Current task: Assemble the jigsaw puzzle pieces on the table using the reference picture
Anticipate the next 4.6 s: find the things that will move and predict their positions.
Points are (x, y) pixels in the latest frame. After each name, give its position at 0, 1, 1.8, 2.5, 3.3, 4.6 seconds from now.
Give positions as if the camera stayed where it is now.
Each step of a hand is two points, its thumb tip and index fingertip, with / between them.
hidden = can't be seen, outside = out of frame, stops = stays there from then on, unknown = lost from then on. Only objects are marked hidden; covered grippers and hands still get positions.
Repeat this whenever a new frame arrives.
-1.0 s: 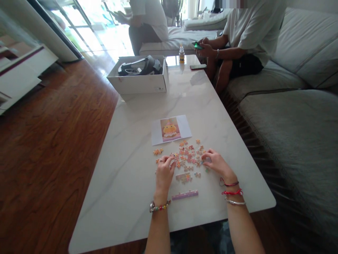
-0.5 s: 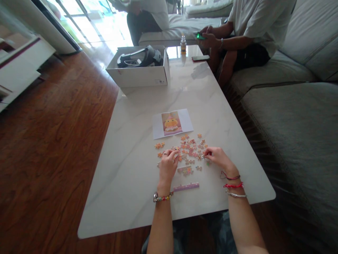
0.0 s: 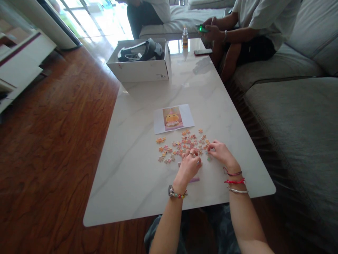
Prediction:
pinkish-gray puzzle piece: (200, 162) (192, 160) (186, 162) (188, 163) (189, 164) (191, 166)
left hand: (202, 165)/(201, 164) (192, 161)/(192, 162) (187, 167)/(187, 162) (188, 168)/(187, 164) (187, 167)/(186, 164) (192, 167)/(188, 162)
right hand: (209, 151)/(208, 152) (194, 161)/(193, 159) (197, 163)/(197, 162) (196, 163)/(196, 164) (196, 165)/(196, 167) (193, 167)/(195, 167)

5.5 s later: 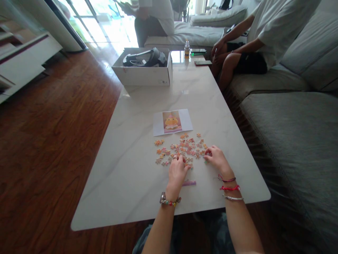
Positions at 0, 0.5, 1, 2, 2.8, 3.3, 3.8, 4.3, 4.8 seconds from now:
blue-gray puzzle piece: (204, 156) (197, 163) (191, 170) stops
gray-green puzzle piece: (206, 162) (206, 162) (206, 162) (206, 162) (206, 162) (206, 162) (206, 160) (209, 153) (208, 155)
left hand: (189, 167)/(185, 163) (186, 165)/(185, 164) (188, 169)/(185, 168) (189, 168)/(185, 168) (192, 168)/(185, 167) (187, 161)/(185, 164) (188, 164)/(187, 160) (184, 166)/(184, 161) (173, 155)/(173, 153)
right hand: (205, 157)/(205, 155) (199, 164)/(196, 162) (195, 172)/(193, 172) (195, 170)/(194, 170) (192, 169)/(195, 170) (209, 149)/(211, 148) (207, 159)/(206, 159) (209, 151)/(208, 151) (185, 157)/(185, 157)

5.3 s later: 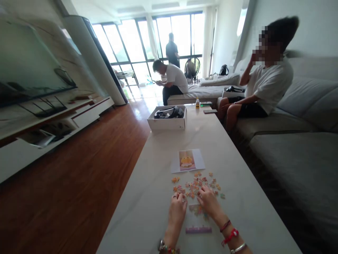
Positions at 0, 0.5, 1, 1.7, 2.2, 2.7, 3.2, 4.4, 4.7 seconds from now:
left hand: (184, 204)/(185, 200) (186, 193)/(186, 189) (187, 186)/(186, 183) (184, 188)/(184, 184) (184, 204)/(183, 200) (184, 203)/(184, 199) (198, 192)/(198, 191) (202, 221)/(206, 214) (204, 224)/(209, 214)
right hand: (199, 198)/(198, 198) (206, 187)/(206, 189) (207, 182)/(207, 184) (217, 181)/(217, 182) (225, 196)/(226, 197) (224, 198)/(223, 196) (202, 188)/(202, 186) (214, 213)/(212, 212) (212, 213)/(210, 211)

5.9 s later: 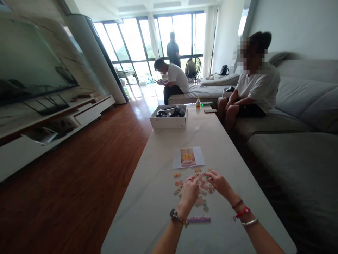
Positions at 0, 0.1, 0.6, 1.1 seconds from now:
left hand: (196, 185)/(200, 180) (195, 183)/(198, 178) (196, 192)/(198, 185) (204, 211)/(208, 203)
right hand: (208, 179)/(205, 176) (208, 178)/(205, 176) (210, 187)/(207, 184) (214, 205)/(211, 202)

